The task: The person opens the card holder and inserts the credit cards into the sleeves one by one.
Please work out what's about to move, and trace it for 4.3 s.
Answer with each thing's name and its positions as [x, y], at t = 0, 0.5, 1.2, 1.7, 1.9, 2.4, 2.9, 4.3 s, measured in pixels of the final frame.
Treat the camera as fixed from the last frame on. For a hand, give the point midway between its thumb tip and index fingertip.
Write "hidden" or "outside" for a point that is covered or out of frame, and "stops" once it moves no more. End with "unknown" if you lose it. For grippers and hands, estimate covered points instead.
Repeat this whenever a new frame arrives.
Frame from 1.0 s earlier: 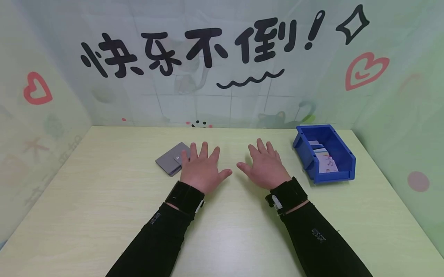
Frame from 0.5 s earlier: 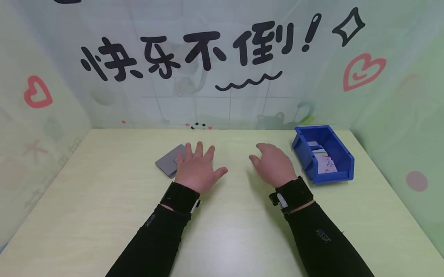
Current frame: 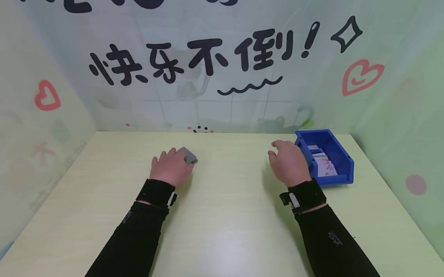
gray card holder: [183, 158] [185, 164] [215, 186] [227, 197] stops
blue plastic bin: [325, 158] [325, 158] [325, 158] [325, 158] [326, 157] [320, 159] [302, 158] [293, 160]
pink floral card: [326, 168] [326, 168] [326, 168] [326, 168] [326, 168] [327, 171] hidden [289, 166]
left hand: [187, 158] [182, 165] [212, 192] [221, 199] stops
right hand: [266, 148] [264, 151] [260, 154] [270, 149] [289, 147] [290, 153] [273, 149] [227, 195]

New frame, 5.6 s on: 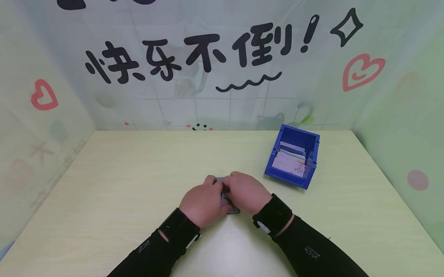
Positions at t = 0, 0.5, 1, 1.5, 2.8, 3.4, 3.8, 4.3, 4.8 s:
gray card holder: [227, 196] [227, 196] [229, 195] [230, 194] [224, 192] [223, 192] [220, 190] [214, 187] [213, 187]
left hand: [223, 196] [224, 196] [227, 196] [228, 200] [213, 186] [211, 189] [216, 190] [230, 195] [230, 197]
right hand: [221, 191] [222, 191] [232, 191] [239, 189] [235, 192] [236, 189] stops

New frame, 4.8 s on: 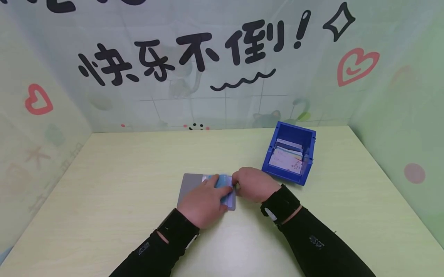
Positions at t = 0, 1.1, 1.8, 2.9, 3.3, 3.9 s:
gray card holder: [210, 187] [217, 192] stops
pink floral card: [285, 160] [285, 160] [285, 160] [285, 160] [285, 160] [275, 159]
left hand: [227, 196] [214, 183] [203, 183] [206, 180] [208, 178] [210, 178]
right hand: [231, 187] [225, 186] [227, 185] [242, 162] [271, 149] [273, 155]

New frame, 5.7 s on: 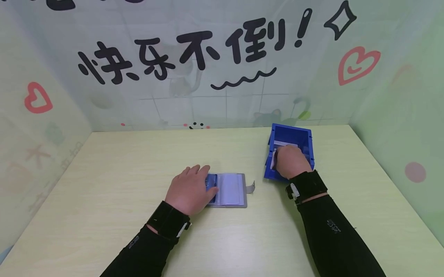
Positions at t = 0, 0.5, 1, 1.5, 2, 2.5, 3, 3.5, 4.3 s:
pink floral card: [275, 159] [276, 157] [279, 148] [268, 141] [241, 159] [225, 169] [218, 171] [209, 180] [212, 185]
left hand: [210, 177] [210, 177] [210, 177] [211, 175] [214, 174] [217, 168] [212, 164] [205, 170] [207, 175]
right hand: [275, 160] [274, 155] [279, 145] [269, 132] [243, 146] [229, 156] [224, 162] [231, 184] [232, 186]

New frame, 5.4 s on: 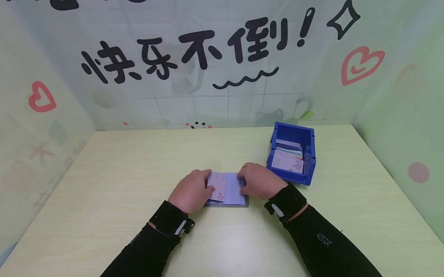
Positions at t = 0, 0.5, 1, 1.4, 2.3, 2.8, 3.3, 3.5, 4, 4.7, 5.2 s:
pink floral card: [217, 187] [222, 188] [226, 187] [229, 187] [231, 187] [230, 187] [230, 188] [230, 188] [226, 183] [217, 181] [213, 185]
left hand: [211, 177] [215, 180] [219, 180] [220, 180] [225, 188] [225, 190] [224, 193] [225, 193] [225, 188] [214, 174] [209, 175]
right hand: [235, 185] [235, 185] [235, 183] [235, 182] [235, 181] [236, 182] [236, 179] [235, 178] [229, 176] [230, 187] [230, 188]

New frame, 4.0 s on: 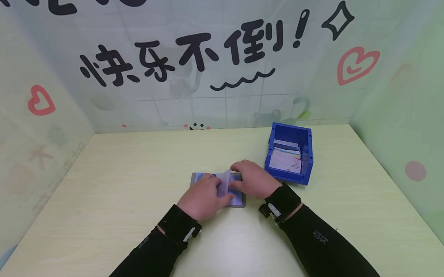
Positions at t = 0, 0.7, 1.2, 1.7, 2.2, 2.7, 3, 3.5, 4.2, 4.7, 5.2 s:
pink floral card: [224, 183] [215, 182] [212, 186] [209, 187] [210, 188] [215, 189] stops
pink floral card: [285, 162] [285, 162] [285, 162] [285, 162] [280, 161] [275, 160] [276, 160] [276, 160] [276, 160] [276, 159] [277, 156]
left hand: [224, 188] [212, 175] [207, 176] [204, 180] [204, 185] [209, 187] stops
right hand: [227, 176] [229, 188] [228, 189] [228, 189] [255, 158] [272, 158] [274, 160] [276, 160] [276, 161] [276, 155] [276, 151]

